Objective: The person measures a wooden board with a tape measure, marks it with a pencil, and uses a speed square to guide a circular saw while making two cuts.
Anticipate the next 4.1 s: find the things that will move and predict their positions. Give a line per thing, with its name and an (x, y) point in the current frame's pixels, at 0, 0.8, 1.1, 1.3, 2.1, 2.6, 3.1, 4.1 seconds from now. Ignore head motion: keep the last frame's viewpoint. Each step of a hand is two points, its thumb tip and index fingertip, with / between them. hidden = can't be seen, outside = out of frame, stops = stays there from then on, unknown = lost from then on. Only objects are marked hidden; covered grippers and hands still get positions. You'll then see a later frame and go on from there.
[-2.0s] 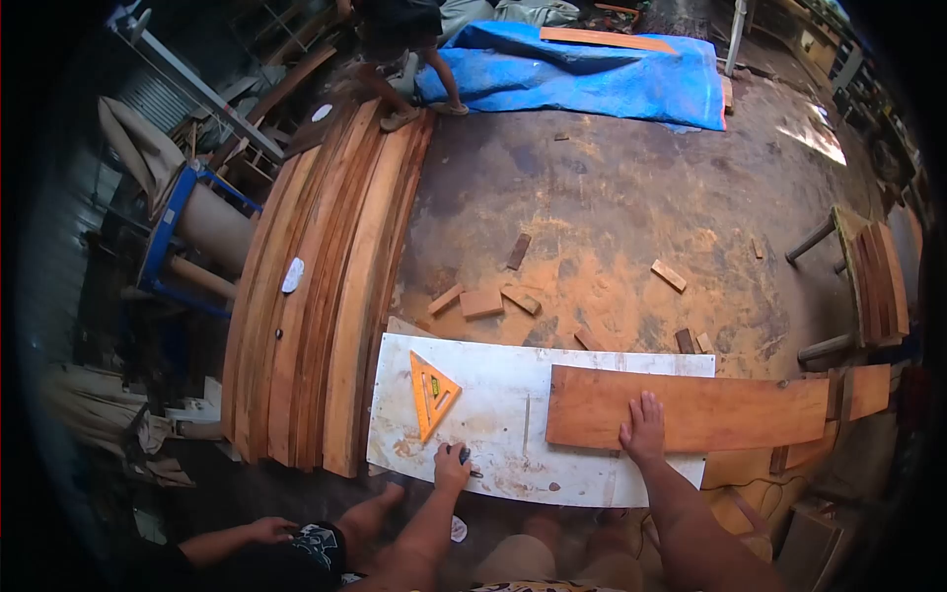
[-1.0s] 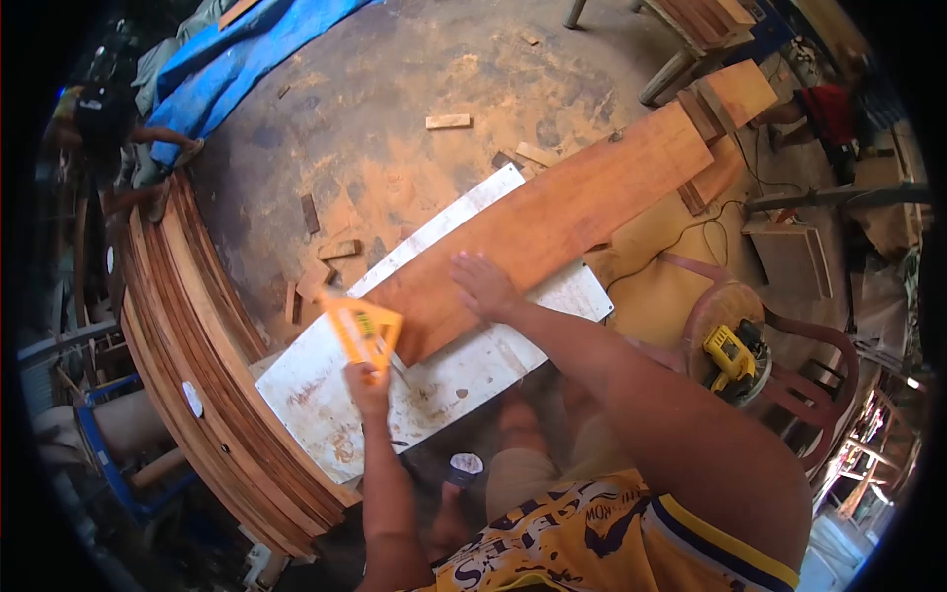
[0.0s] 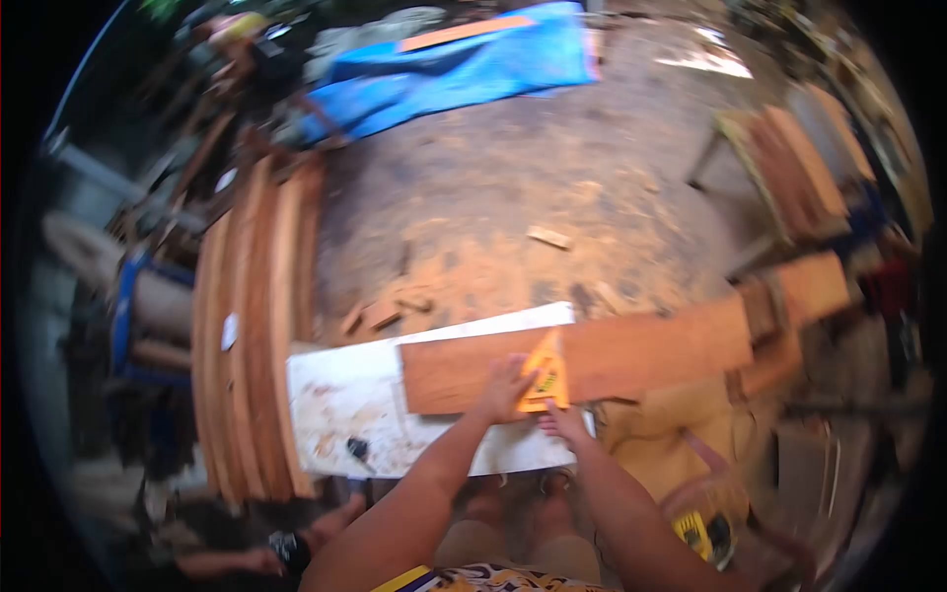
left hand: (528, 415)/(537, 369) (528, 415)/(536, 369) (528, 414)/(536, 369) (529, 414)/(538, 370) (524, 412)/(536, 369) (542, 407)/(548, 368) (545, 410)/(545, 365) (474, 362)/(461, 340)
right hand: (547, 400)/(543, 409) (552, 372)/(562, 387) (548, 370)/(563, 388) (551, 366)/(563, 384) (658, 363)/(657, 365) (657, 360)/(654, 359) (577, 390)/(598, 359) (526, 359)/(554, 329)

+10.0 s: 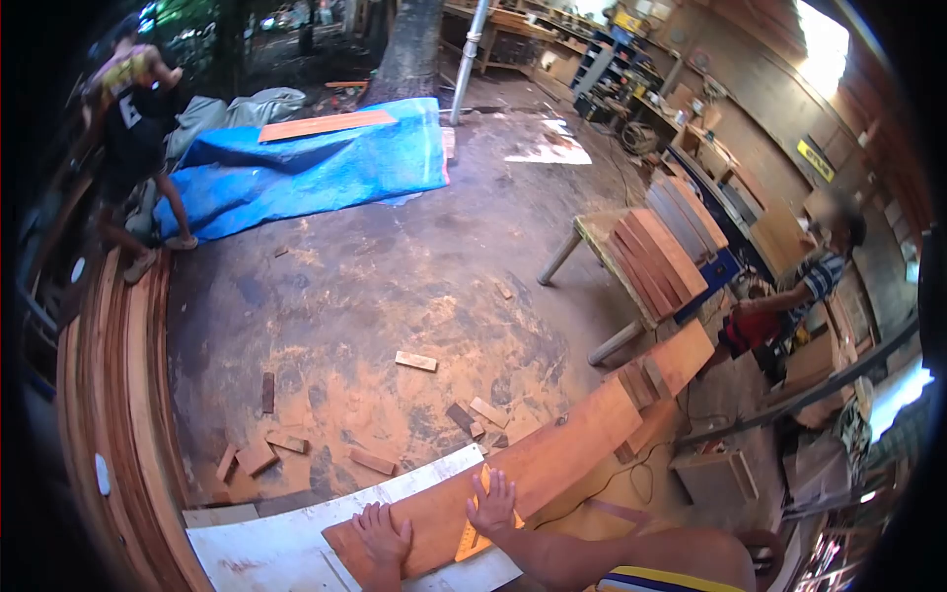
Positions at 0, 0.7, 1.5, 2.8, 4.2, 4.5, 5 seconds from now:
yellow circular saw: (664, 567) (664, 567) (664, 567) (664, 567) (619, 576) (573, 562) (558, 570)
left hand: (408, 524)/(385, 507) (411, 526)/(389, 507) (484, 546)/(479, 518) (483, 544)/(473, 530) (460, 553)/(454, 548) (453, 556)/(444, 552) unknown
right hand: (465, 501)/(474, 475) (467, 499)/(477, 473) (563, 492)/(566, 489) (552, 498)/(545, 499) (636, 591)/(634, 588) (597, 580)/(594, 571) (585, 587)/(585, 572)

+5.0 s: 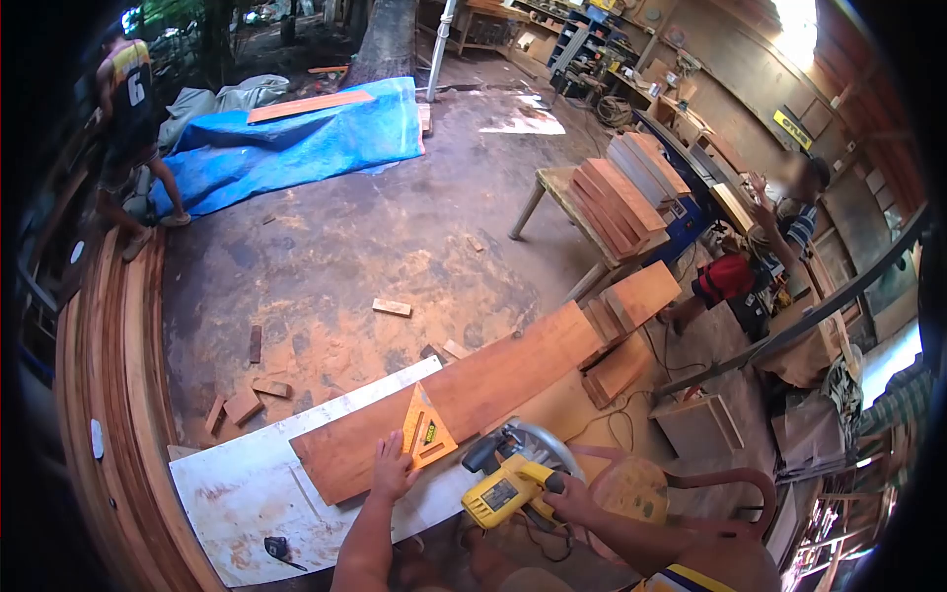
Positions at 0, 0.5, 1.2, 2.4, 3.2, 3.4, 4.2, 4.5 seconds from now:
yellow circular saw: (515, 478) (517, 463) (499, 456) (467, 457) (466, 465) stops
right hand: (543, 496)/(543, 482) (540, 480)/(540, 461) (517, 490)/(514, 467) (508, 488)/(505, 477) (512, 490)/(508, 478) (512, 491)/(509, 473) (512, 491)/(512, 459) (511, 490)/(512, 461)

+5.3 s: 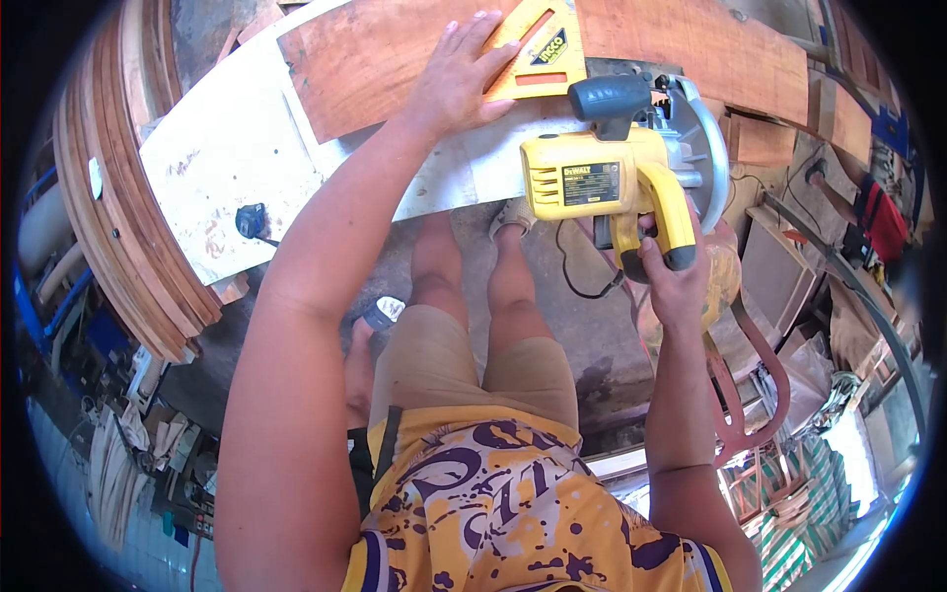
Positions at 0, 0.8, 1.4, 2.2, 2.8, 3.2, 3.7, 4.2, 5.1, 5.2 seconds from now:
yellow circular saw: (618, 167) (619, 162) (619, 165) (619, 164) (621, 160) (621, 155) (620, 141) (619, 131) (622, 112) (622, 113)
right hand: (646, 242)/(672, 191) (646, 234)/(673, 186) (647, 239)/(673, 188) (648, 231)/(674, 191) (648, 227)/(676, 187) (646, 226)/(677, 183) (649, 210)/(679, 168) (649, 206)/(679, 163) (654, 188)/(684, 144) (652, 188)/(684, 143)

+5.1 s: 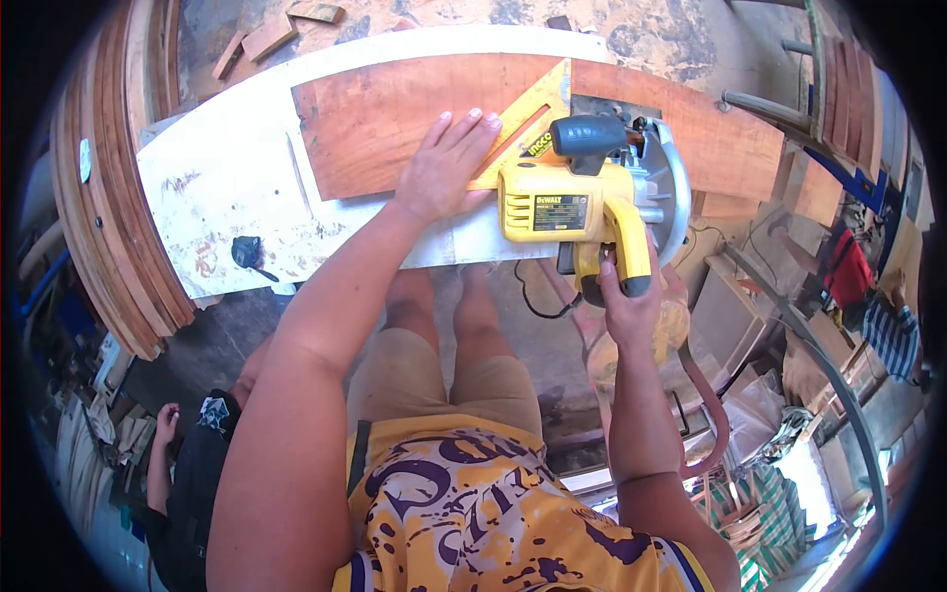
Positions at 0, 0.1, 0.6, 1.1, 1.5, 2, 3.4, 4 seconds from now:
orange speed square: (533, 126) (532, 128) (532, 128) (530, 125) (529, 123) (526, 121) (517, 177) (527, 152)
yellow circular saw: (589, 198) (589, 199) (590, 195) (589, 185) (590, 177) (591, 167) (598, 120) (607, 64)

